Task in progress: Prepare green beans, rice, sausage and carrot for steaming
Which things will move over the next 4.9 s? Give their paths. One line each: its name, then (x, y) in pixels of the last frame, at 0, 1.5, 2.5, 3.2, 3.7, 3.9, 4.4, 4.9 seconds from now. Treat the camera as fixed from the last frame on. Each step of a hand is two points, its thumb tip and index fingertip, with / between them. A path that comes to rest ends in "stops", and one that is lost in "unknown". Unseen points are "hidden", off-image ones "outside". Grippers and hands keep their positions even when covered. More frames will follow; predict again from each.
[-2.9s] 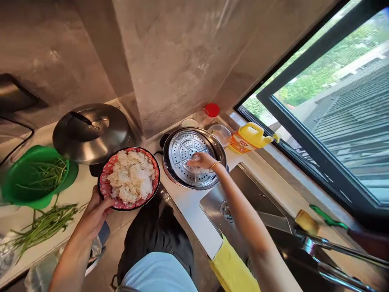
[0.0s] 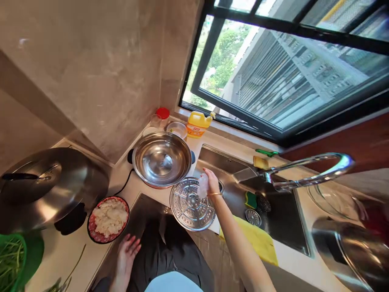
crumpled clear plastic wrap: (202, 185) (334, 249) (165, 263) outside outside outside hidden hidden
left hand: (136, 227)/(137, 223) (295, 235)/(284, 231) outside/(179, 279) (103, 260)/(105, 250) (133, 170)/(129, 166) (136, 161)/(129, 158) (157, 169)/(141, 163) (239, 201)/(244, 192)
right hand: (204, 168)/(201, 167) (372, 253)/(370, 253) (220, 262)/(212, 251) (175, 207)/(174, 204) (182, 160)/(183, 156) (178, 159)/(180, 156) (203, 162)/(200, 161) (282, 210)/(279, 206)

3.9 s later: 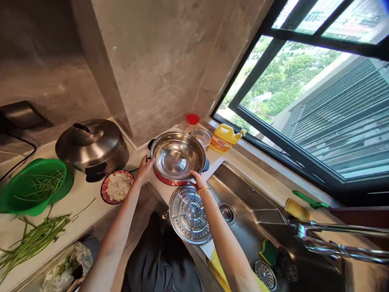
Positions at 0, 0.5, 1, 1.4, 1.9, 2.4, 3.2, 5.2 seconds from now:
chrome pull-out faucet head: (316, 246) (316, 246) (316, 246) (316, 246) (329, 267) (322, 263) (251, 212) (274, 212)
left hand: (154, 157)/(149, 154) (167, 170)/(157, 160) (247, 243)/(256, 235) (329, 291)/(329, 265) (344, 283)/(344, 275) (334, 274)/(335, 269) (255, 220)/(260, 219) (185, 198)/(177, 185)
right hand: (191, 170)/(194, 168) (217, 183)/(215, 181) outside/(313, 286) outside/(353, 275) (351, 286)/(357, 278) (322, 277)/(321, 266) (329, 277)/(333, 267) (282, 216)/(280, 210)

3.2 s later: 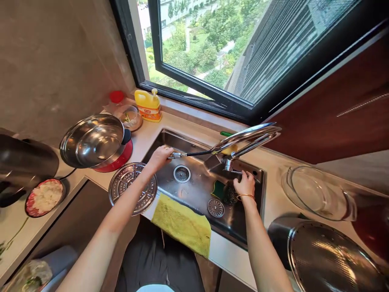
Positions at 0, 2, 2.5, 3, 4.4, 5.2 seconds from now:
chrome pull-out faucet head: (173, 155) (180, 147) (194, 158) (209, 156) (212, 170) (214, 170)
left hand: (169, 160)/(172, 157) (94, 165)/(85, 157) unknown
right hand: (236, 179)/(241, 171) (174, 146)/(181, 142) (189, 158)/(194, 153) (203, 154)/(209, 154) (199, 177)/(202, 164) (203, 175)/(204, 167)

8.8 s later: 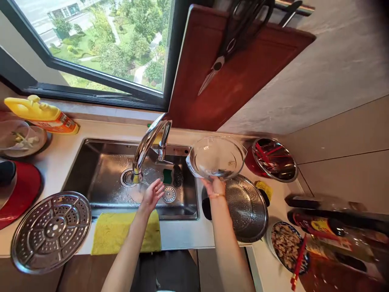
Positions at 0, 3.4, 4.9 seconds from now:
clear glass bowl: (216, 158) (136, 186) (140, 200)
left hand: (157, 182)/(160, 179) (146, 204)/(144, 201) (121, 213)/(119, 194)
right hand: (209, 174)/(215, 172) (146, 194)/(147, 191) (154, 213)/(162, 193)

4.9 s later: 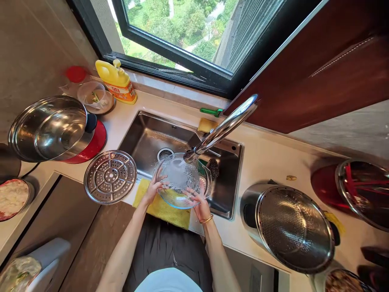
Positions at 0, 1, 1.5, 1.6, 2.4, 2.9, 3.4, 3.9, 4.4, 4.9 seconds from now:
clear glass bowl: (181, 180) (181, 178) (183, 183) (183, 184) (182, 182) (178, 186) (110, 178) (41, 127) (42, 121) (46, 111)
left hand: (163, 184)/(161, 168) (189, 184)/(189, 172) (204, 181)/(206, 168) (179, 184)/(175, 172) (157, 181)/(157, 172) (149, 185)/(149, 176) (63, 195)/(70, 175) (12, 146)/(16, 136) (30, 139)/(40, 134) (52, 140)/(49, 134)

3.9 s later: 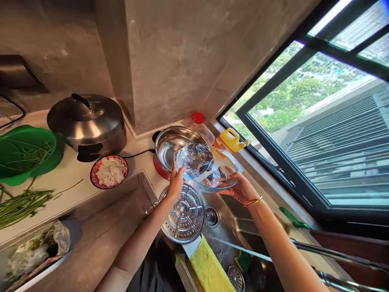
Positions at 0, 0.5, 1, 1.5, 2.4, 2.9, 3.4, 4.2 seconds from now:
clear glass bowl: (207, 167) (199, 157) (201, 150) (217, 155) (251, 280) (256, 283) (258, 288) (257, 288)
left hand: (184, 167)/(181, 156) (182, 161)/(180, 156) (182, 165)/(186, 161) (193, 170)/(199, 166) (231, 260)/(236, 243) (237, 266)/(241, 246) (240, 270)/(242, 250) (237, 270)/(239, 249)
right hand: (228, 176)/(223, 166) (222, 155)/(214, 158) unknown

